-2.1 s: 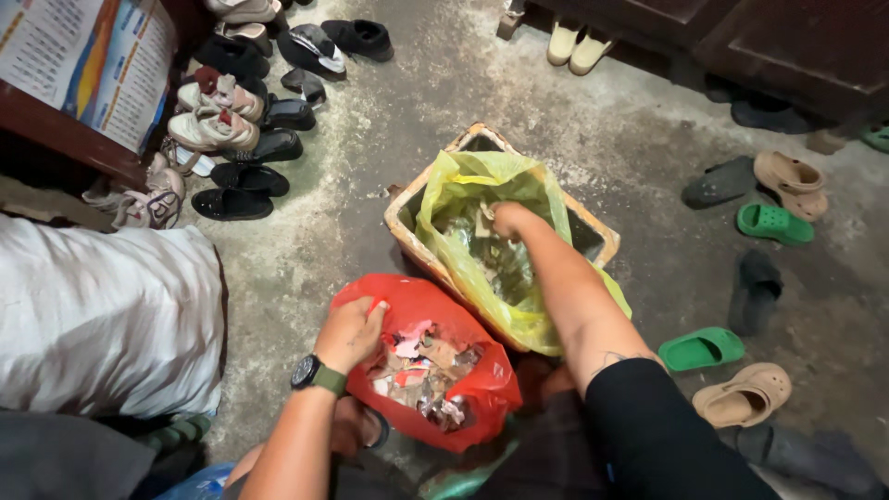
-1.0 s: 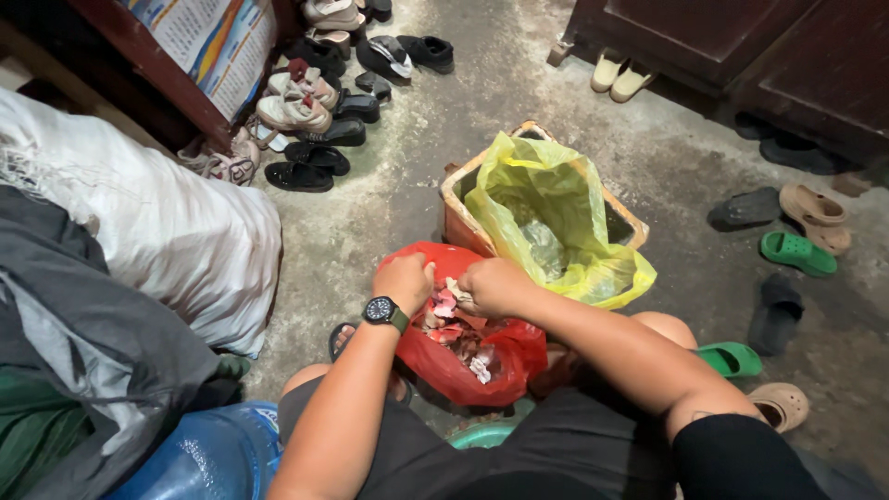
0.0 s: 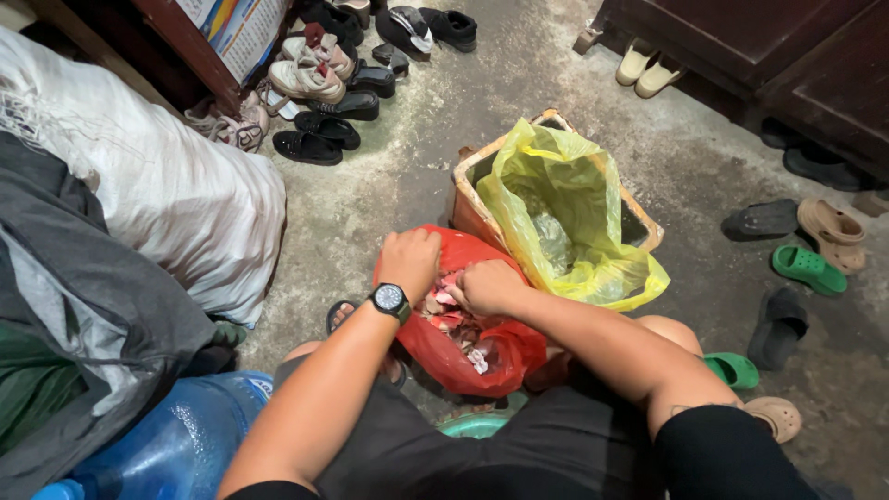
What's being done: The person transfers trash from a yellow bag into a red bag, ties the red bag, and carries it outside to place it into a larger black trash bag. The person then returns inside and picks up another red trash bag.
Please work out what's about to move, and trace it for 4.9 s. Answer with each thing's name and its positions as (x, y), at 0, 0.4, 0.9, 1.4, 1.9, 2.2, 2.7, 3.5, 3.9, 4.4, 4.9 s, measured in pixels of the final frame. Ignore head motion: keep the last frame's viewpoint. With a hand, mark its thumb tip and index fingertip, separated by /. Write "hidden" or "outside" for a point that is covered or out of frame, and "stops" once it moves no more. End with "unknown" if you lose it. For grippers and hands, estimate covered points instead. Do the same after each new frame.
crumpled white paper scraps: hidden hidden hidden hidden hidden hidden hidden (490, 223) (509, 202) (552, 193) (516, 226)
left hand: (435, 250)/(433, 248) (410, 256)/(411, 253) (414, 252)/(416, 245) (412, 253)/(416, 246) (410, 260)/(407, 237) (417, 261)/(410, 228) (424, 237)/(422, 208) (429, 226)/(429, 203) (432, 232)/(432, 206) (422, 249)/(426, 227) (425, 260)/(426, 237)
right hand: (448, 294)/(469, 295) (458, 288)/(453, 276) (453, 296)/(447, 287) (439, 307)/(438, 293) (504, 193)/(514, 205) (552, 198)/(555, 199) (533, 216)/(528, 208) (497, 226)/(495, 219) (515, 200)/(515, 187) (540, 200)/(550, 188) (491, 236)/(499, 220)

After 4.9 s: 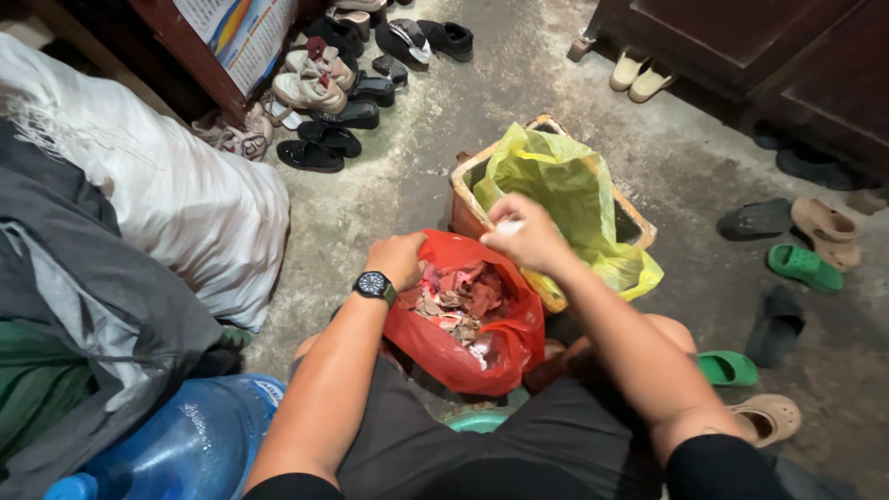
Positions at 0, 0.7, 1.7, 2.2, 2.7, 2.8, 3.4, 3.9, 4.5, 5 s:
crumpled white paper scraps: (508, 228) (431, 294) hidden hidden hidden hidden hidden hidden hidden hidden
left hand: (422, 262)/(423, 240) (417, 259)/(419, 236) (426, 252)/(408, 217) (441, 217)/(426, 190) (436, 205)/(425, 182) (435, 206)/(424, 184) (438, 206)/(428, 186) (438, 225)/(428, 206) (427, 270)/(418, 231) (405, 254)/(405, 233)
right hand: (484, 238)/(492, 222) (425, 295)/(439, 304) (536, 185)/(541, 197) (528, 232)/(530, 218) (495, 236)/(487, 222) (494, 232)/(488, 226) (505, 233)/(496, 220) (534, 186)/(535, 189) (474, 233)/(497, 257) (460, 324)/(442, 292)

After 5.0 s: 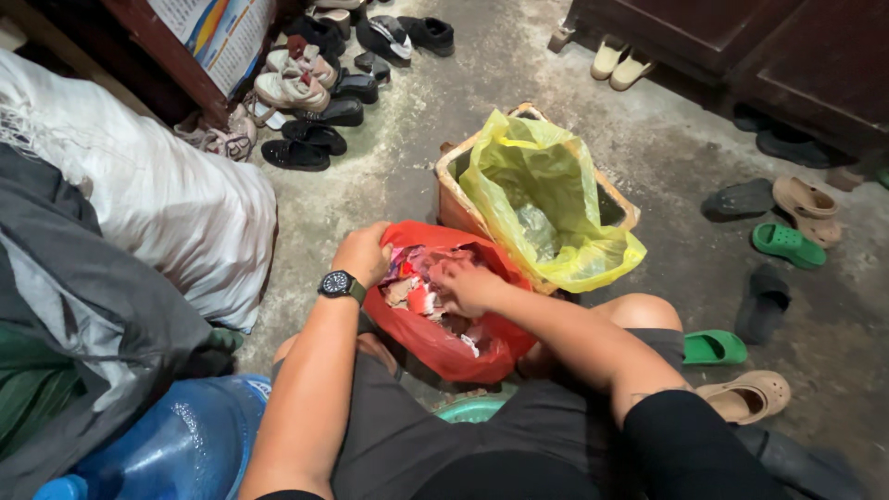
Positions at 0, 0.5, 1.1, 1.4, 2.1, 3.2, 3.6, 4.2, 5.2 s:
handful of brown cardboard scraps: hidden hidden hidden hidden hidden hidden hidden (520, 172) (441, 249)
left hand: (391, 244)/(391, 224) (395, 242)/(394, 223) (402, 243)/(390, 211) (410, 237)/(391, 203) (423, 201)/(412, 179) (422, 190)/(413, 172) (420, 188)/(411, 171) (415, 194)/(405, 181) (388, 247)/(382, 240)
right hand: (451, 313)/(431, 282) (468, 343)/(454, 331) (456, 270)/(462, 266) (516, 193)/(520, 192) (512, 223)/(512, 214) (501, 232)/(518, 231) (504, 238)/(514, 228) (527, 179)/(526, 169) (430, 263)/(439, 245)

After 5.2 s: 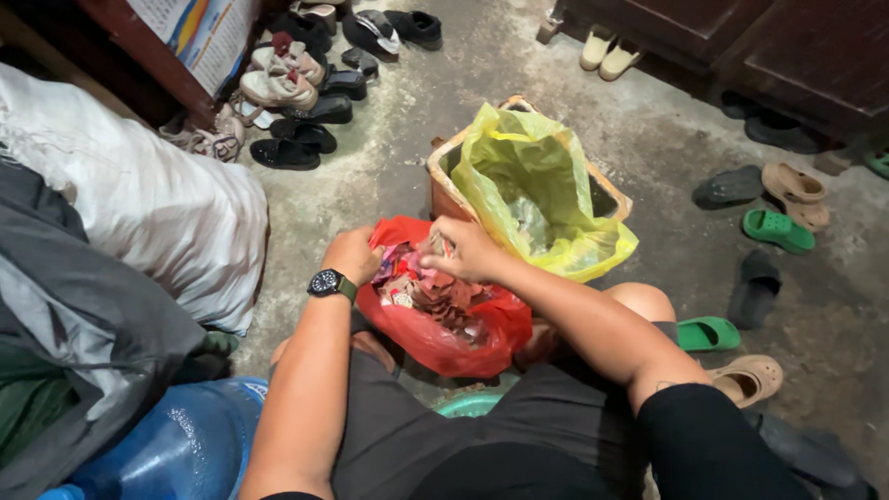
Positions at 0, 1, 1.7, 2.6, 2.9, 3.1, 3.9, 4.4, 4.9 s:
small bunch of paper bits: hidden hidden hidden hidden (522, 187) (522, 164) hidden hidden hidden
left hand: (383, 247)/(376, 239) (394, 236)/(383, 220) (412, 200)/(402, 179) (408, 191)/(399, 175) (407, 192)/(398, 177) (408, 198)/(397, 185) (411, 214)/(399, 203) (412, 194)/(403, 180) (438, 182)/(430, 162)
right hand: (425, 262)/(434, 243) (515, 180)/(519, 176) (513, 243)/(522, 212) (510, 223)/(513, 225) (517, 178)/(510, 179) (516, 152)/(507, 160) (482, 187)/(479, 187) (521, 221)/(521, 216) (511, 229)/(508, 224)

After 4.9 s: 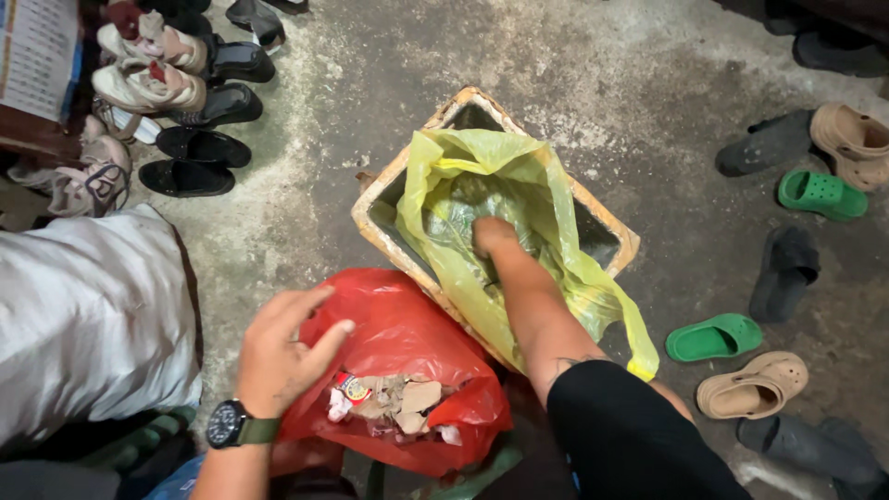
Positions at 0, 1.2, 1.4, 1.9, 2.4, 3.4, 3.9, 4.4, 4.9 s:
yellow plastic bag: (493, 229) (495, 257) (494, 260) outside outside outside (419, 388) (393, 413) outside
orange rectangular trash bin: (493, 225) (493, 225) (493, 225) (493, 225) (493, 225) (535, 393) outside stops
left hand: (345, 326)/(328, 295) (372, 395)/(355, 362) (378, 389)/(355, 355) (383, 355)/(285, 300) (469, 442)/(480, 417) outside (392, 465)/(381, 450) (367, 423)/(357, 386) (306, 470)/(282, 385)
right hand: (485, 247)/(481, 237) (571, 294)/(599, 263) (595, 287)/(592, 270) outside outside (555, 258)/(566, 266) (515, 267)/(483, 254) (522, 442)/(475, 356) outside

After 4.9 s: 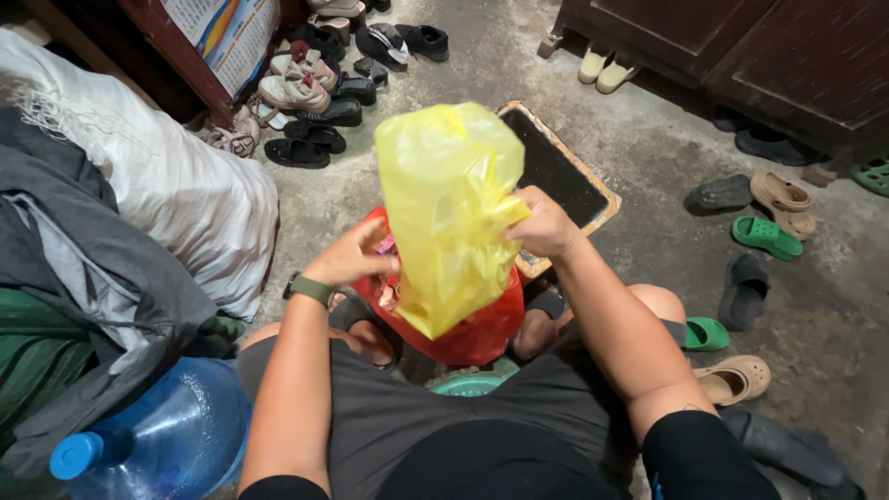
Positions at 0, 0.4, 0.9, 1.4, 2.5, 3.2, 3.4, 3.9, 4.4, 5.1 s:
yellow plastic bag: (447, 215) (437, 237) (458, 222) (463, 217) (441, 195) (428, 198) (426, 202) (421, 209) (420, 213) (467, 162)
left hand: (391, 262)/(383, 215) (357, 160)/(396, 160) (353, 196)/(356, 202) (313, 202)/(320, 211) (308, 115)/(321, 108) (285, 114)/(298, 107) (277, 120)/(290, 115) (292, 121)/(307, 116) (378, 101)/(395, 85) (403, 231)/(388, 166)
right hand: (507, 234)/(489, 219) (499, 285)/(485, 276) (573, 212)/(561, 198) (608, 168)/(599, 156) (572, 146)/(593, 113) (569, 138)/(568, 123) (587, 136)/(589, 126) (524, 189)/(531, 115) (425, 199)/(465, 98) (516, 105)/(558, 53)

